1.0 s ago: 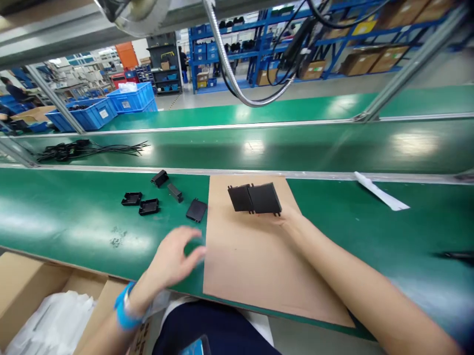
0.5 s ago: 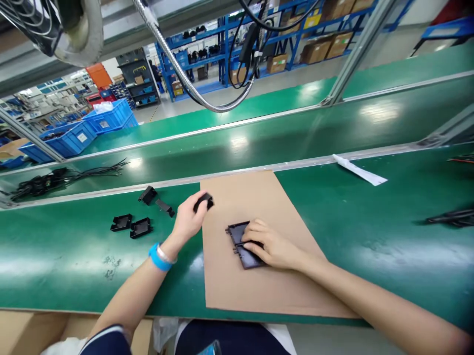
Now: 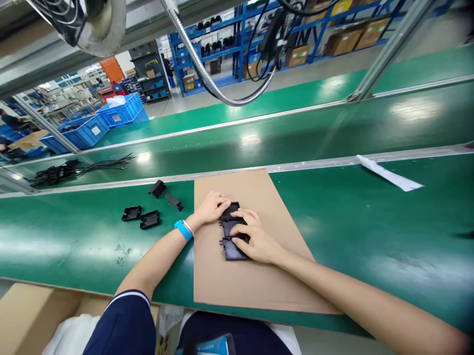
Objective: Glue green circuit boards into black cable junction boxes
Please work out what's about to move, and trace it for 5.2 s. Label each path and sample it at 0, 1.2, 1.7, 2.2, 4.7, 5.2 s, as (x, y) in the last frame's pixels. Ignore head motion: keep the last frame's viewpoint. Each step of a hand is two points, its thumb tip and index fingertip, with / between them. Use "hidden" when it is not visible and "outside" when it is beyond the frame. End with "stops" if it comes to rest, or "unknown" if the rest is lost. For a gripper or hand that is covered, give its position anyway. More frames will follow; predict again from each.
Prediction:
black junction box half: (174, 201) (174, 201) (179, 202) (211, 182) (226, 193) (226, 193)
black junction box half: (158, 188) (163, 188) (177, 189) (193, 181) (225, 180) (225, 180)
left hand: (232, 202)/(238, 203) (163, 185)/(160, 182) (178, 199)/(177, 194) (199, 182)/(201, 183) unknown

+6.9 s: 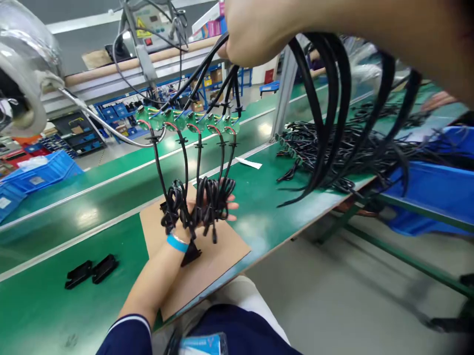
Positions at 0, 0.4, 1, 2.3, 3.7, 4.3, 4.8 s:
green circuit board with cables: hidden (169, 160) (186, 226) (190, 229) (190, 229) (181, 224) (174, 221)
green circuit board with cables: hidden (156, 157) (194, 237) (201, 246) stops
green circuit board with cables: hidden (136, 156) (199, 250) (205, 259) stops
green circuit board with cables: hidden (108, 155) (204, 264) (208, 274) stops

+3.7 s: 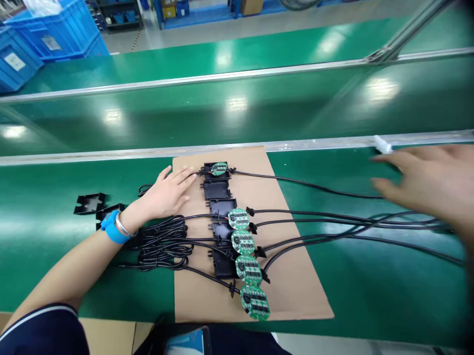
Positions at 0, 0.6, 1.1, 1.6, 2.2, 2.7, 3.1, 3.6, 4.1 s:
green circuit board with cables: (238, 219) (224, 203) (215, 192) (220, 193) stops
green circuit board with cables: (243, 242) (243, 242) (243, 242) (243, 242) (248, 257) (220, 214) stops
green circuit board with cables: (249, 269) (249, 269) (249, 269) (249, 269) (249, 269) (249, 269) (250, 280) (230, 238) (227, 237)
left hand: (188, 196)/(196, 179) (209, 234)/(207, 237) (178, 189)/(180, 193) (186, 196)/(183, 200) (210, 247)/(209, 246) (190, 218)/(187, 219) (221, 277)/(216, 254) (197, 240)/(195, 244) (204, 279)/(203, 272)

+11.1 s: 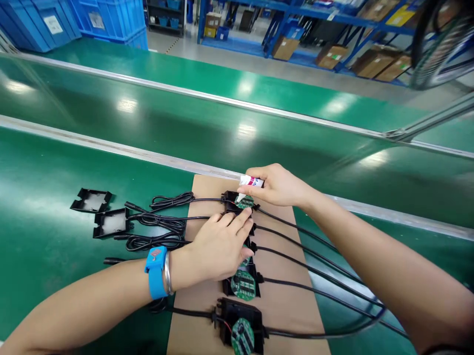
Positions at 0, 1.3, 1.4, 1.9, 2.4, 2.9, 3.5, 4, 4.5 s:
white glue tube: (250, 183) (261, 188) (264, 185) (256, 182) (258, 214) (251, 218) (260, 213) (258, 209) (246, 245)
left hand: (253, 251)/(252, 221) (255, 252)/(252, 222) (255, 251)/(252, 221) (256, 252)/(252, 221) (257, 299)/(251, 257) (251, 292)/(248, 252) (253, 291)/(248, 251) (253, 318)/(248, 275) (248, 323)/(247, 282)
right hand: (235, 191)/(254, 191) (247, 194)/(265, 196) (249, 192)/(269, 193) (240, 189)/(260, 190) (244, 219)/(266, 222) (237, 221)/(257, 224) (246, 217)/(265, 221) (246, 214)/(268, 218) (232, 249)/(250, 251)

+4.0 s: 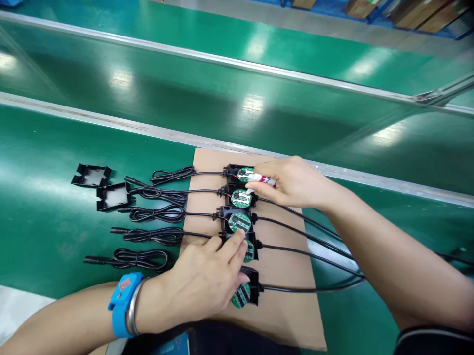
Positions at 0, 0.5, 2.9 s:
white glue tube: (260, 179) (245, 214) (270, 245)
left hand: (249, 276)/(246, 242) (244, 280)/(245, 247) (238, 315)/(248, 286)
right hand: (247, 185)/(270, 188) (231, 218)/(249, 220) (262, 256)/(262, 249)

